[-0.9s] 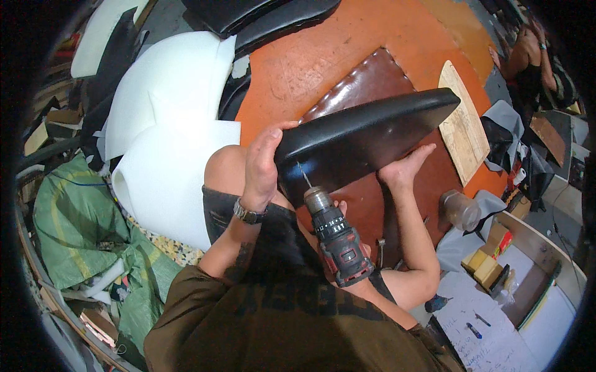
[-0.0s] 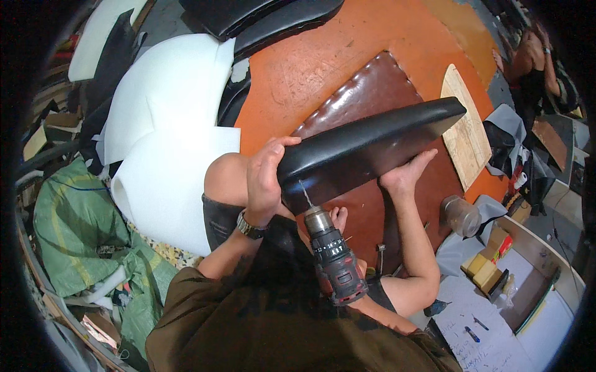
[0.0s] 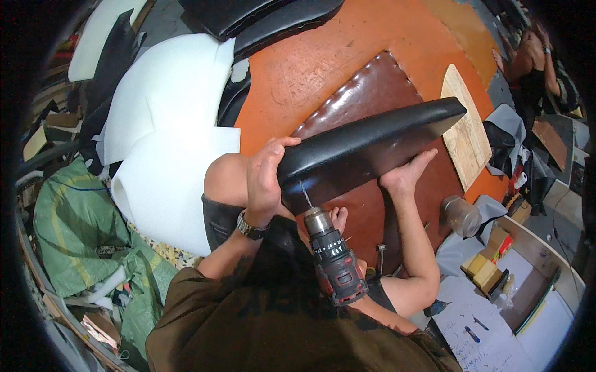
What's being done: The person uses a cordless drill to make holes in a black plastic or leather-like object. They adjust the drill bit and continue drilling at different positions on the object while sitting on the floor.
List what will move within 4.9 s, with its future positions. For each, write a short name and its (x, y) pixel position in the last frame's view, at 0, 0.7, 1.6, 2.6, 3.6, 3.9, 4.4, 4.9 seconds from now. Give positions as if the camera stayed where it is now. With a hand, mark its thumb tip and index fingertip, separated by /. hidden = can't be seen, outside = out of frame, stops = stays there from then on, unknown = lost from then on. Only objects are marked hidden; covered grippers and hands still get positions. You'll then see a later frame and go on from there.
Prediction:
black and red cordless drill: (333, 259) (333, 258) (335, 253) (335, 250) (334, 246) stops
right hand: (318, 269)/(323, 259) (320, 263)/(325, 255) (326, 258)/(329, 252) (324, 257)/(327, 250) (323, 253)/(328, 242) stops

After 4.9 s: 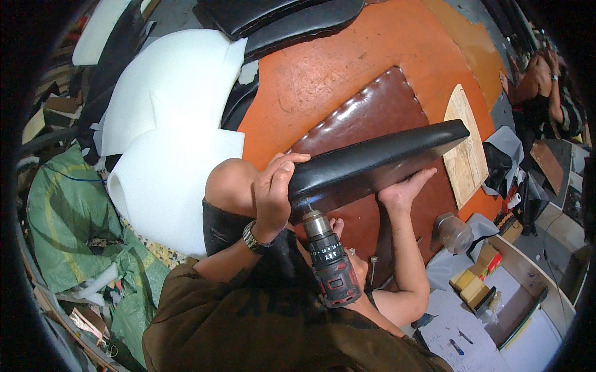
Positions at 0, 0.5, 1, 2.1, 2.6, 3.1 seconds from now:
black and red cordless drill: (329, 260) (329, 259) (330, 258) (330, 244) (336, 257) (372, 299)
black padded leather-like cushion panel: (372, 168) (372, 168) (373, 167) (376, 174) (377, 175) (376, 182)
left hand: (287, 164)/(305, 159) (286, 164)/(305, 159) (286, 165)/(305, 159) (283, 156)/(305, 153) (282, 152)/(304, 149) (291, 151)/(306, 146)
right hand: (321, 266)/(326, 257) (323, 263)/(328, 256) (323, 264)/(328, 253) (306, 260)/(326, 233) (318, 267)/(324, 252) (363, 290)/(365, 263)

